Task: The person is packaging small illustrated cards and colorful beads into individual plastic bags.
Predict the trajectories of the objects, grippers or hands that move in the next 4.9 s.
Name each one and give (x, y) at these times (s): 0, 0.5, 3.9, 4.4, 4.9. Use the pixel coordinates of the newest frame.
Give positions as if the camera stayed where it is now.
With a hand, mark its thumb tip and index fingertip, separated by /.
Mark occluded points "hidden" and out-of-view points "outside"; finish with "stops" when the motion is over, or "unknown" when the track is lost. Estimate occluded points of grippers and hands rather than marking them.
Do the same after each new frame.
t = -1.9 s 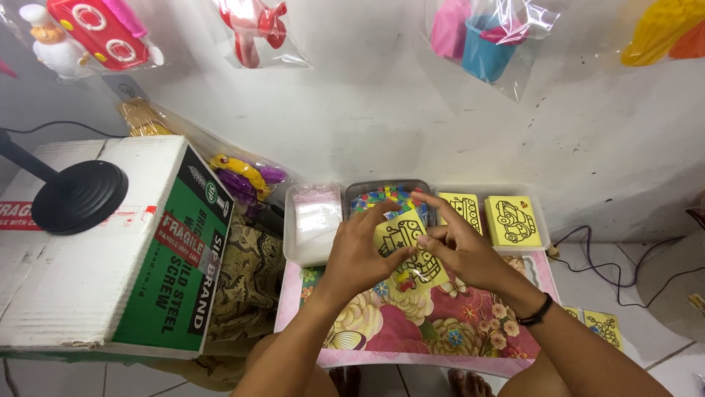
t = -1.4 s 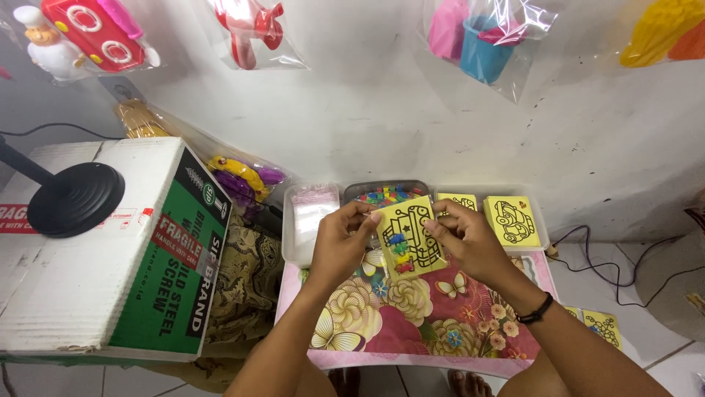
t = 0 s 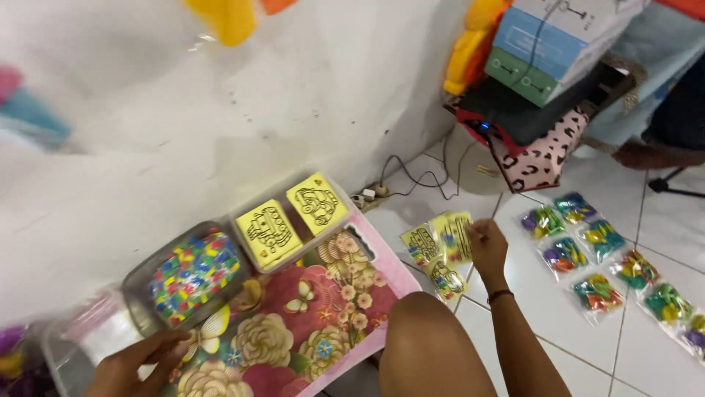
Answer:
bagged yellow boat card with beads: (454, 236) (468, 273) (487, 287) (486, 288) (479, 287)
left hand: (179, 356)/(183, 342) (165, 358)/(174, 338) unknown
right hand: (467, 228)/(471, 229) (482, 263)/(483, 262) (466, 296)/(465, 283) (465, 292)/(465, 286) (450, 277)/(447, 269)

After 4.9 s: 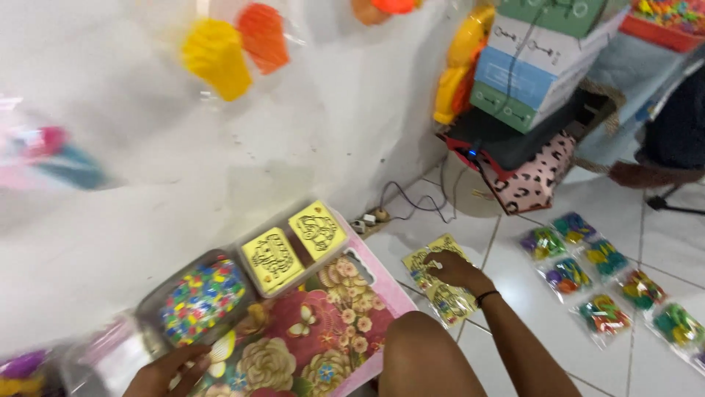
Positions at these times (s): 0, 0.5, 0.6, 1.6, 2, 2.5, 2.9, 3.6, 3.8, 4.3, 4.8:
small clear plastic bag: hidden hidden hidden hidden hidden (115, 352) (94, 372) (153, 325) (130, 336) (102, 352) (121, 362)
left hand: (202, 367)/(204, 355) (185, 330)/(190, 320) (188, 319)/(192, 310) (164, 352)/(170, 338) (145, 364)/(154, 345) (109, 361)/(123, 342) (65, 384)/(85, 369) (140, 393)/(156, 387) (132, 395)/(143, 363) (97, 362)/(116, 339) (112, 372)/(116, 365)
right hand: (432, 272)/(428, 264) (313, 303)/(305, 280) (282, 335)/(266, 315) (276, 362)/(257, 347) (260, 370)/(242, 354) (246, 372)/(232, 357) (137, 396)/(112, 325) (199, 332)/(146, 298) (182, 335)/(126, 299) (138, 380)/(76, 348) (142, 343)/(111, 295)

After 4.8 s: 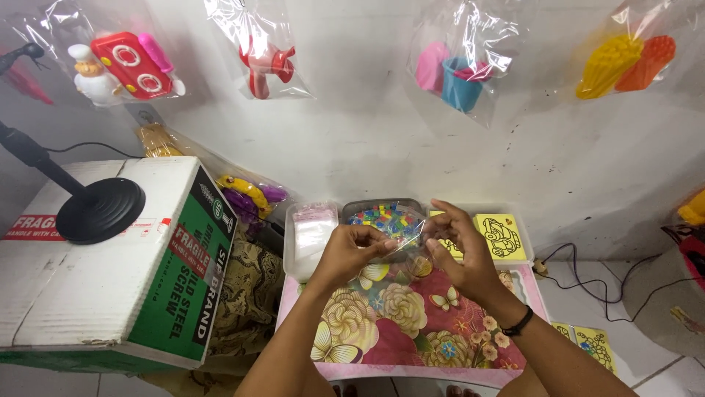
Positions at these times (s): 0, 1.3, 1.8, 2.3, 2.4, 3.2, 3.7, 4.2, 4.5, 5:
yellow car picture card: (500, 236) (500, 236) (500, 236) (500, 236) (500, 236) (500, 236) (500, 236) (512, 224) (512, 221) (503, 222)
small clear plastic bag: (404, 247) (398, 270) (399, 278) (399, 288) (400, 288) (395, 266) stops
left hand: (394, 249)/(389, 247) (397, 258)/(395, 266) (392, 264)/(391, 261) (386, 280)/(388, 277) (385, 279)/(389, 277) (380, 274)/(379, 274) (382, 274)/(379, 273) (379, 274)/(377, 273) stops
right hand: (431, 245)/(432, 203) (418, 260)/(405, 281) (425, 261)/(422, 295) (426, 251)/(413, 283) (429, 248)/(415, 271) (487, 256)/(494, 242) (484, 255)/(485, 248) (484, 229)/(486, 232) (492, 229)/(489, 233) (491, 234)/(487, 239)

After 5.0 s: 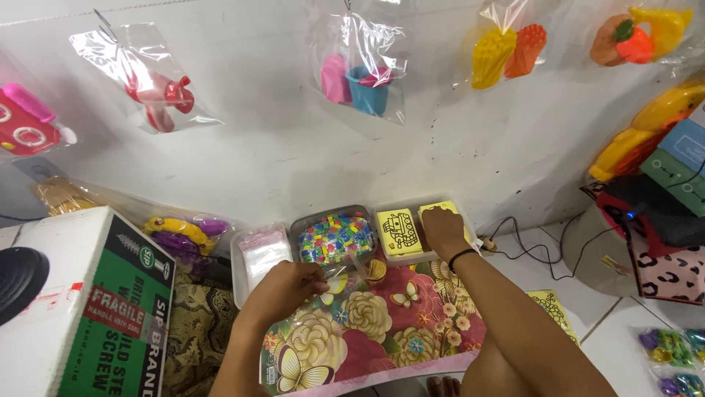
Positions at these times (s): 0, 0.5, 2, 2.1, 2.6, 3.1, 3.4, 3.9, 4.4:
yellow car picture card: (438, 211) (378, 220) (369, 239) (369, 241) (364, 249) (350, 261) (345, 256) (339, 267) (334, 274)
small clear plastic bag: (339, 276) (332, 281) (321, 280) (321, 280) (324, 279) (329, 281) (330, 280) (338, 279) (342, 275)
left hand: (320, 288)/(320, 288) (318, 288)/(316, 287) (312, 274)/(315, 266) (311, 272)/(315, 264) (312, 275)/(317, 258) (323, 276)/(324, 259) (323, 271)/(324, 267) (321, 272)/(320, 276) (321, 273)/(321, 272)
right hand: (434, 222)/(432, 227) (404, 213)/(387, 216) (401, 243)/(389, 226) (401, 244)/(388, 227) (400, 250)/(382, 235) (384, 257)/(373, 234) (380, 249)/(377, 220) (379, 246)/(372, 231) (375, 252)/(365, 240)

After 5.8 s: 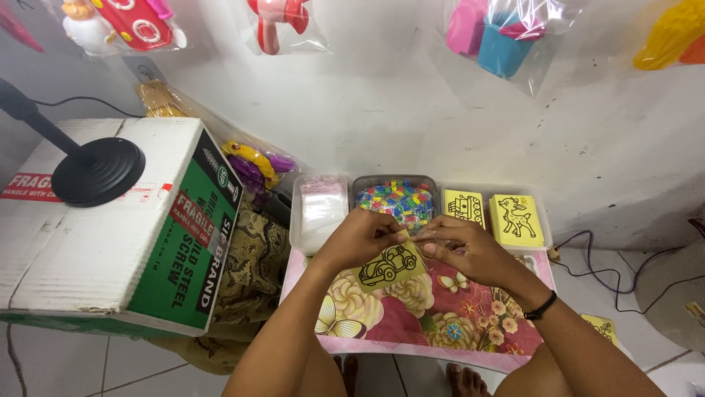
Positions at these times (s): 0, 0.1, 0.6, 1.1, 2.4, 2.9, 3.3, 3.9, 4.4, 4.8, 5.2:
yellow car picture card: (390, 265) (390, 263) (372, 250) (370, 253) (372, 223) (376, 238) (375, 239) stops
small clear plastic bag: (397, 258) (397, 257) (389, 245) (387, 247) (386, 210) (388, 229) (387, 230) (388, 233) stops
left hand: (400, 241)/(398, 239) (400, 241)/(398, 239) (379, 231)/(377, 231) (377, 233)/(375, 232) (374, 202)/(370, 202) (377, 218)/(380, 215) (378, 218)/(379, 215) (377, 220)/(380, 216) (376, 222)/(380, 219) stops
right hand: (428, 246)/(416, 241) (430, 247)/(420, 244) (442, 221)/(436, 238) (442, 271)/(432, 255) (417, 254)/(410, 251) (398, 279)/(397, 277) (398, 281)/(402, 281) (413, 279)/(411, 279) (406, 293)/(409, 295) (404, 289)/(407, 287) (407, 286)/(405, 286)

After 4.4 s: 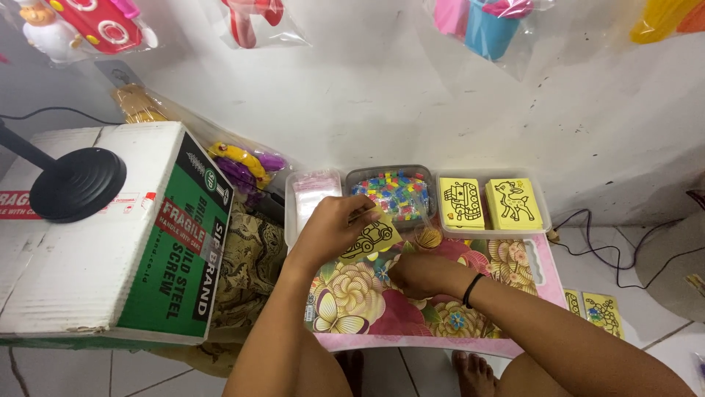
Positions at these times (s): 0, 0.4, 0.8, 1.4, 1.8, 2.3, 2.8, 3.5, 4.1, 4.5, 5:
yellow car picture card: (370, 237) (369, 238) (368, 240) (368, 241) (372, 244) (368, 244) (368, 239) (380, 250) (387, 249) (387, 248) (386, 254)
small clear plastic bag: (383, 228) (382, 229) (383, 231) (384, 236) (390, 240) (387, 239) (384, 233) (395, 239) (401, 239) (400, 237) (399, 243)
left hand: (370, 217)/(374, 213) (371, 217)/(374, 214) (371, 218)/(373, 217) (371, 228)/(373, 217) (378, 236)/(381, 222) (375, 222)/(378, 221) (372, 212)/(378, 218) (388, 218)/(392, 219) (390, 217)/(395, 220) (388, 211)/(391, 223) (388, 214)/(392, 230)
right hand: (406, 286)/(410, 287) (404, 282)/(407, 280) (407, 278)/(405, 278) (406, 284)/(405, 283) (435, 219)/(433, 216) (430, 219)/(425, 213) (437, 211)/(434, 201) (444, 206)/(437, 205) (445, 202)/(436, 205) (469, 190)/(457, 191) (443, 209)/(439, 205)

